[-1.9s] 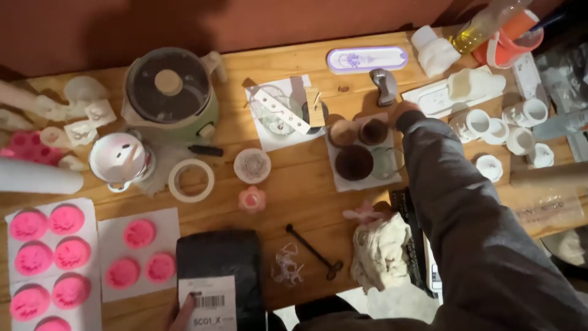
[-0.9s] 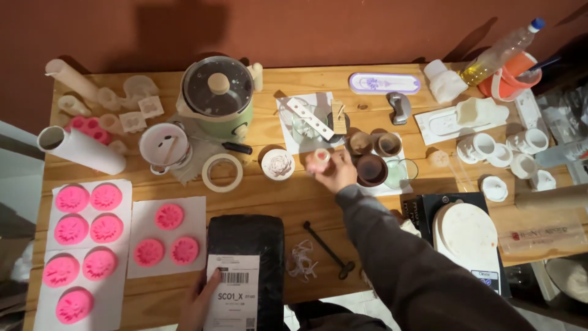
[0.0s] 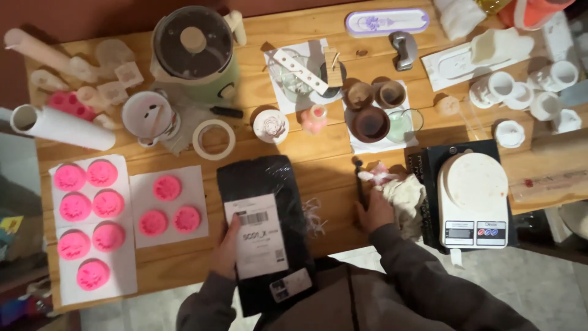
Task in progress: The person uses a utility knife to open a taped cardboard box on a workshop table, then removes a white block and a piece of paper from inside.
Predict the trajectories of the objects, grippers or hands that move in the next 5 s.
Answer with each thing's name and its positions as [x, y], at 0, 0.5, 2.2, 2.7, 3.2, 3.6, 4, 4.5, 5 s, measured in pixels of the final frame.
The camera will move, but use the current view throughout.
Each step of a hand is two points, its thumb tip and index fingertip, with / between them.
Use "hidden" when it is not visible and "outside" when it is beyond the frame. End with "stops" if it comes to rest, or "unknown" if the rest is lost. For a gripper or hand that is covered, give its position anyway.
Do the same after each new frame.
black plastic-wrapped box with label: [265, 232] [276, 221] [283, 192] stops
bunch of white string: [312, 217] [346, 189] [358, 170] stops
glass pot lid with beige knob: [193, 41] [193, 41] [155, 97] [146, 98] stops
left hand: [234, 220]/[239, 216] [243, 202]/[248, 203] unknown
right hand: [356, 206]/[367, 195] [342, 203]/[344, 186] [146, 106]/[166, 83] [184, 301]/[193, 293] outside/[313, 319] [306, 300]/[312, 275] [303, 290]/[316, 275] [287, 309]/[306, 285] [303, 287]/[312, 271]

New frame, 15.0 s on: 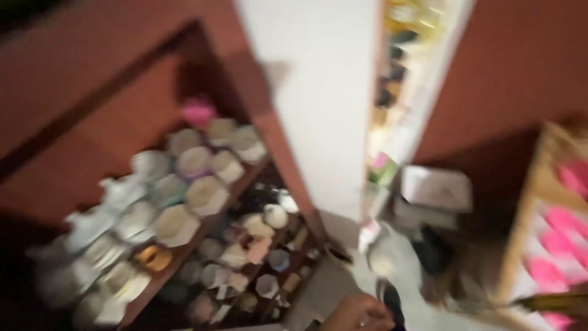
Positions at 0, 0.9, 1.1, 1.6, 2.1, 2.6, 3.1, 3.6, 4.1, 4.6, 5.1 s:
left hand: [388, 325]/[383, 318] outside outside outside outside outside outside outside outside outside outside

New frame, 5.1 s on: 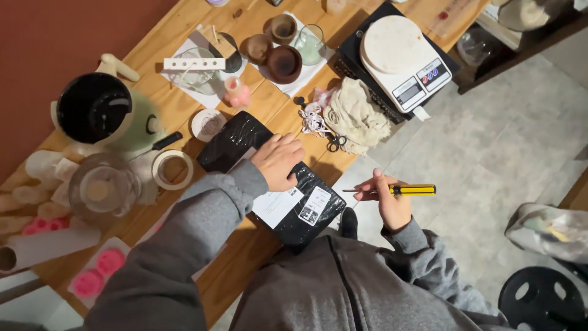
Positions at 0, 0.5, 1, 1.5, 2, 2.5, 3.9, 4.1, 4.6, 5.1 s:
yellow-handled screwdriver: [400, 189] [339, 173] [360, 160] [275, 115] [269, 129] [323, 176] [351, 187] [329, 178] [316, 167] [328, 160]
left hand: [291, 176]/[293, 164] [295, 190]/[303, 163] [277, 161]/[277, 140] [233, 130]/[223, 113] [232, 131]/[222, 114] [236, 127]/[225, 113] [297, 177]/[296, 169] [304, 172]/[297, 166] [293, 173]/[292, 163] [306, 169]/[300, 161]
right hand: [379, 170]/[366, 189] [325, 178]/[316, 182] [336, 160]/[330, 177] [246, 117]/[249, 124] [246, 128]/[248, 132] [297, 167]/[300, 172] [334, 191]/[324, 190] [317, 180]/[314, 175] [304, 185]/[309, 177] [306, 178]/[311, 166]

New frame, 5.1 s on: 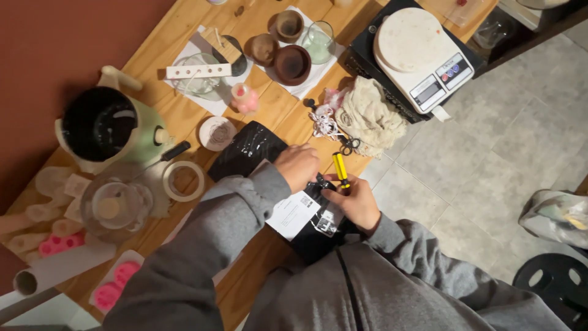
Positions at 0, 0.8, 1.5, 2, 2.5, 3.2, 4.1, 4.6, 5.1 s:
yellow-handled screwdriver: [342, 175] [319, 162] [281, 135] [271, 147] [316, 178] [359, 232] [332, 181] [314, 186] [317, 197]
left hand: [318, 181]/[312, 174] [296, 176]/[294, 161] [236, 157]/[221, 141] [237, 156]/[222, 141] [237, 154]/[222, 139] [294, 185]/[289, 170] [307, 183]/[302, 178] [299, 193]/[301, 187] [309, 216]/[302, 208]
right hand: [320, 195]/[325, 180] [312, 173]/[321, 175] [251, 132]/[253, 142] [247, 143]/[253, 154] [294, 174]/[296, 183] [403, 279]/[319, 183] [311, 197]/[315, 182] [304, 194]/[308, 193] [312, 220]/[316, 208]

